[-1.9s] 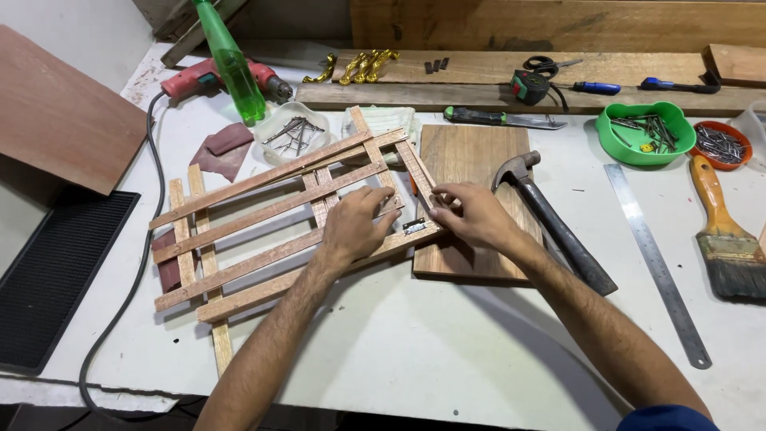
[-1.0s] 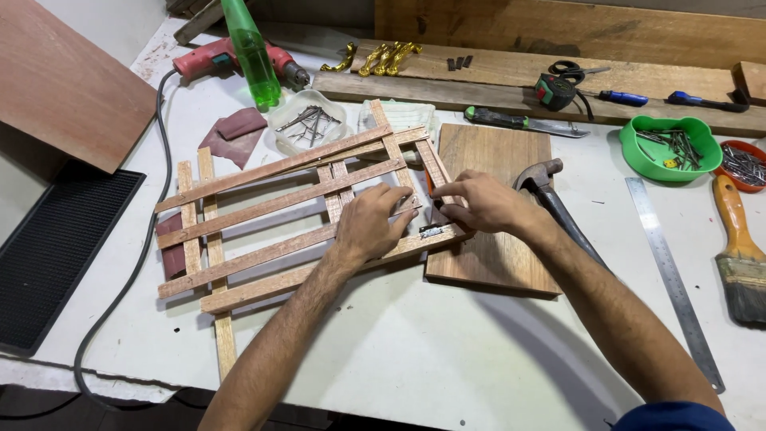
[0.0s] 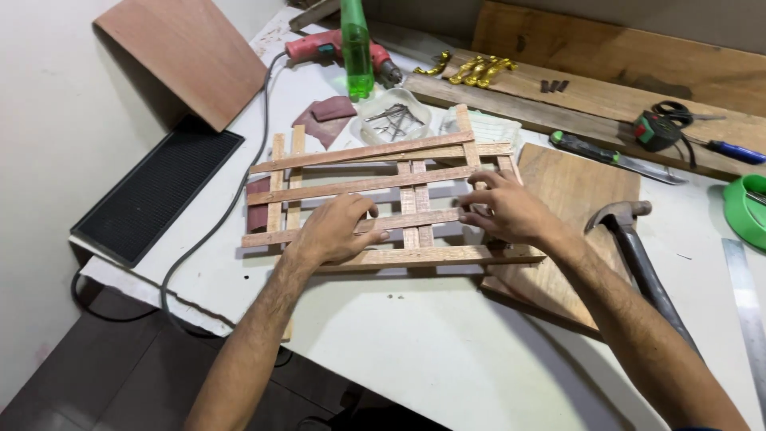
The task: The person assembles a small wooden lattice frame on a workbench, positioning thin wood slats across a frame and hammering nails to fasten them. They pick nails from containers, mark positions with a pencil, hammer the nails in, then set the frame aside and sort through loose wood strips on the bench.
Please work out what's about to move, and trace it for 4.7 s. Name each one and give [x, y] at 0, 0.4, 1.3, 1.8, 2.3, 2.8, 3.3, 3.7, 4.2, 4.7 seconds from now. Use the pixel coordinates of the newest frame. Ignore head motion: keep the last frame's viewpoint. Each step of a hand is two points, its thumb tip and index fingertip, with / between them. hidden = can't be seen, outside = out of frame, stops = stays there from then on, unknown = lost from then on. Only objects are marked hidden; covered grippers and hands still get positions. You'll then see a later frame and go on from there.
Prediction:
three-slat wooden lattice panel: [365, 184] [334, 154] [168, 24] [197, 45] stops
wooden frame with crossbars: [415, 204] [415, 204] [415, 204] [415, 204] [420, 224] [398, 199] [235, 134] [165, 157] [196, 158] [184, 170]
left hand: [385, 231]/[372, 208] [339, 215]/[324, 201] [165, 96]/[172, 87] [220, 131]/[231, 119] [384, 215]/[375, 200] [386, 205]/[381, 214] [207, 142]/[183, 122] [112, 159]/[101, 154] [131, 160]/[111, 142] [230, 155]/[224, 136]
right hand: [465, 221]/[459, 208] [439, 214]/[441, 204] [234, 141]/[245, 138] [267, 146]/[263, 134] [437, 187]/[448, 181] [390, 195]/[398, 203] [221, 148]/[220, 154] [125, 155]/[121, 165] [150, 163]/[154, 174] [251, 155]/[258, 158]

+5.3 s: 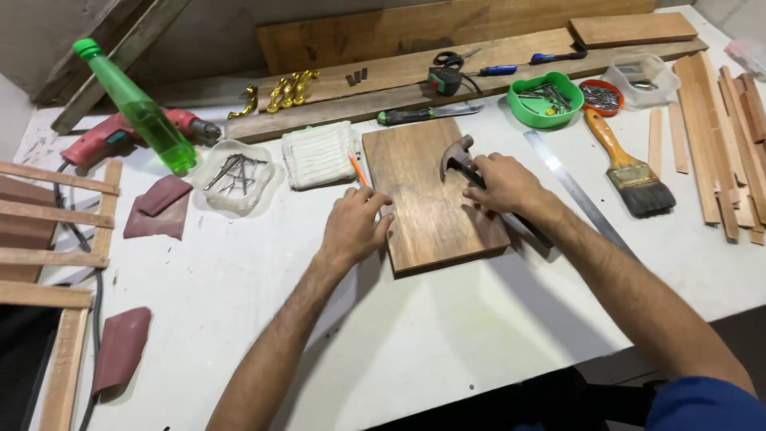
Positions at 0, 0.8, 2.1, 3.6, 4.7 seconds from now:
claw hammer: [493, 194] [527, 167] [519, 173] stops
thin wooden strip: [744, 138] [744, 138] [744, 138] [744, 138] outside
left hand: [390, 221]/[388, 206] [503, 189]/[502, 177] [613, 200]/[608, 189] [721, 181]/[756, 162] [714, 179]/[762, 159]
right hand: [466, 193]/[474, 173] [510, 171]/[524, 166] [665, 177]/[671, 172] outside outside

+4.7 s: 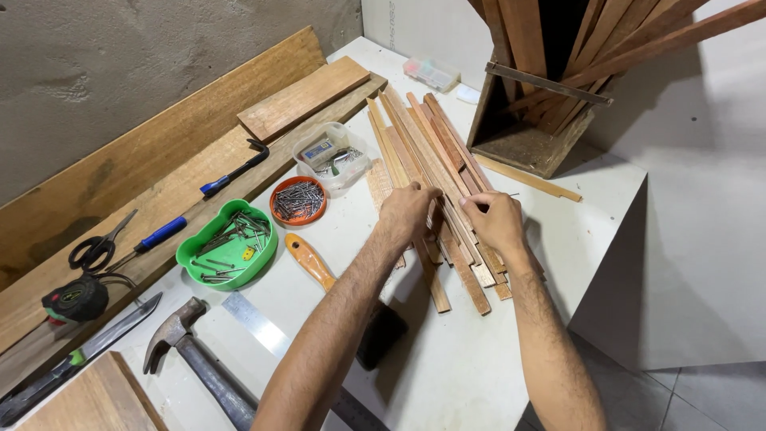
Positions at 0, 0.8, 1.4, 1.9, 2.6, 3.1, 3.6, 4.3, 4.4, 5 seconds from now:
thin wooden strip: [455, 168] [445, 128] [307, 246] [75, 423] outside outside outside outside outside outside
left hand: [418, 232]/[440, 191] [436, 234]/[443, 192] [312, 273]/[319, 237] [106, 411]/[90, 389] outside outside outside outside outside outside
right hand: [462, 203]/[465, 203] [492, 198]/[499, 196] [451, 272]/[454, 267] [261, 333]/[256, 309] [98, 429]/[77, 429] outside outside outside outside outside

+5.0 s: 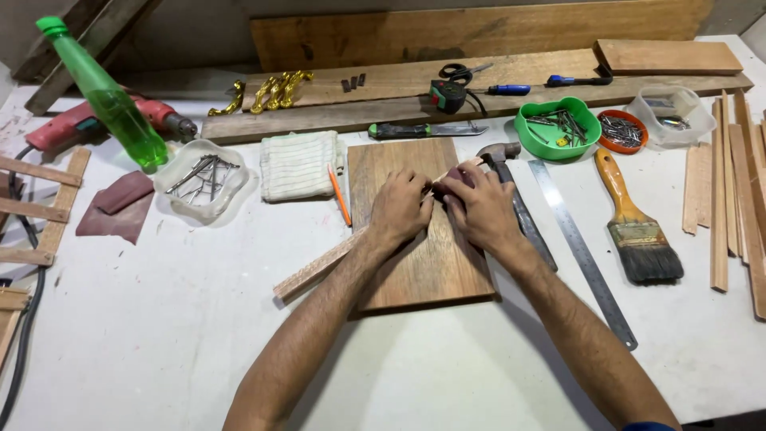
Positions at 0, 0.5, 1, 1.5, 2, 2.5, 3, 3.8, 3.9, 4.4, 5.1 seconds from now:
folded maroon sandpaper: [452, 180] [461, 164] [469, 161] [487, 155] [467, 165] [458, 176] [458, 180] [473, 156] [466, 163] [456, 175] [474, 154]
right hand: [447, 199]/[443, 182] [448, 185]/[444, 173] [455, 181]/[451, 169] [465, 175]/[464, 163] [454, 185]/[453, 171] [447, 191]/[445, 178] [448, 195]/[447, 181] [458, 167]/[460, 161] [452, 178]/[455, 170] [444, 191]/[445, 179] [459, 170]/[459, 161]

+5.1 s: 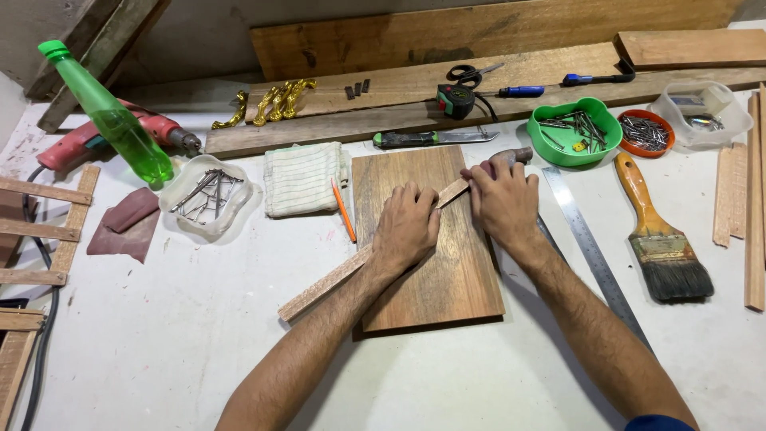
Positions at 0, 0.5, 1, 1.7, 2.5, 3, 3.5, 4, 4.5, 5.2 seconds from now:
thin wooden strip: [389, 237] [389, 238] [383, 247] [362, 257] [362, 259] [367, 245] [447, 236] [448, 228] [452, 235] [449, 225]
folded maroon sandpaper: [483, 171] [487, 169] [478, 180] [391, 230] [405, 223] [427, 242] [472, 247] [454, 218] [430, 188] [428, 193]
left hand: [437, 213]/[433, 201] [437, 213]/[433, 202] [433, 224]/[430, 206] [364, 265]/[361, 252] [366, 269]/[364, 253] [381, 264]/[387, 241] [436, 230]/[449, 220] [410, 194]/[410, 191] [405, 195]/[411, 189] [398, 171]/[385, 141]
right hand: [469, 186]/[469, 176] [472, 183]/[477, 172] [465, 195]/[461, 184] [404, 251]/[383, 240] [414, 247]/[400, 237] [431, 264]/[418, 226] [457, 263]/[466, 227] [445, 238]/[447, 224] [423, 204]/[421, 193] [422, 205]/[423, 199]

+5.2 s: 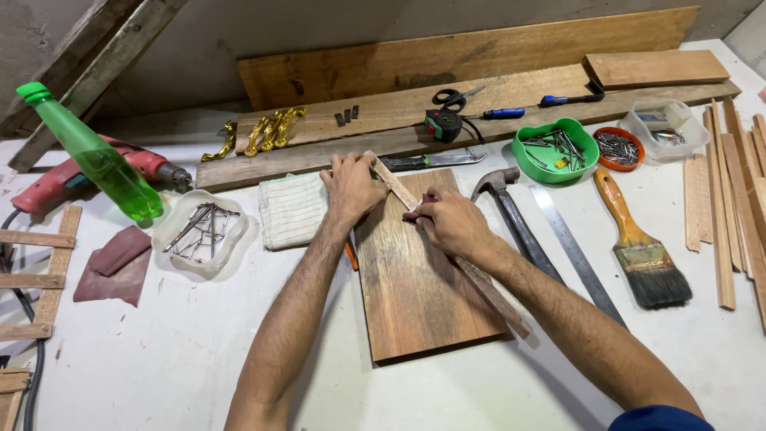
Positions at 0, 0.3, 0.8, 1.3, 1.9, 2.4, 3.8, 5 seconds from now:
thin wooden strip: [443, 237] [443, 240] [446, 242] [446, 237] [447, 241] [431, 246] [411, 246] [374, 252]
folded maroon sandpaper: [421, 208] [409, 195] [390, 169] [380, 150] [381, 151] [435, 192] [471, 178] [439, 188]
left hand: [387, 188]/[371, 159] [382, 187]/[375, 168] [374, 163]/[374, 164] [365, 148]/[366, 138] [371, 165]/[366, 145] [429, 225]/[397, 224] [414, 236]/[411, 227] [411, 230]/[401, 226]
right hand: [417, 221]/[417, 215] [409, 209]/[405, 200] [388, 181]/[387, 173] [376, 165]/[375, 156] [381, 171]/[374, 157] [434, 200]/[432, 186] [466, 192]/[461, 180] [442, 208]/[433, 193]

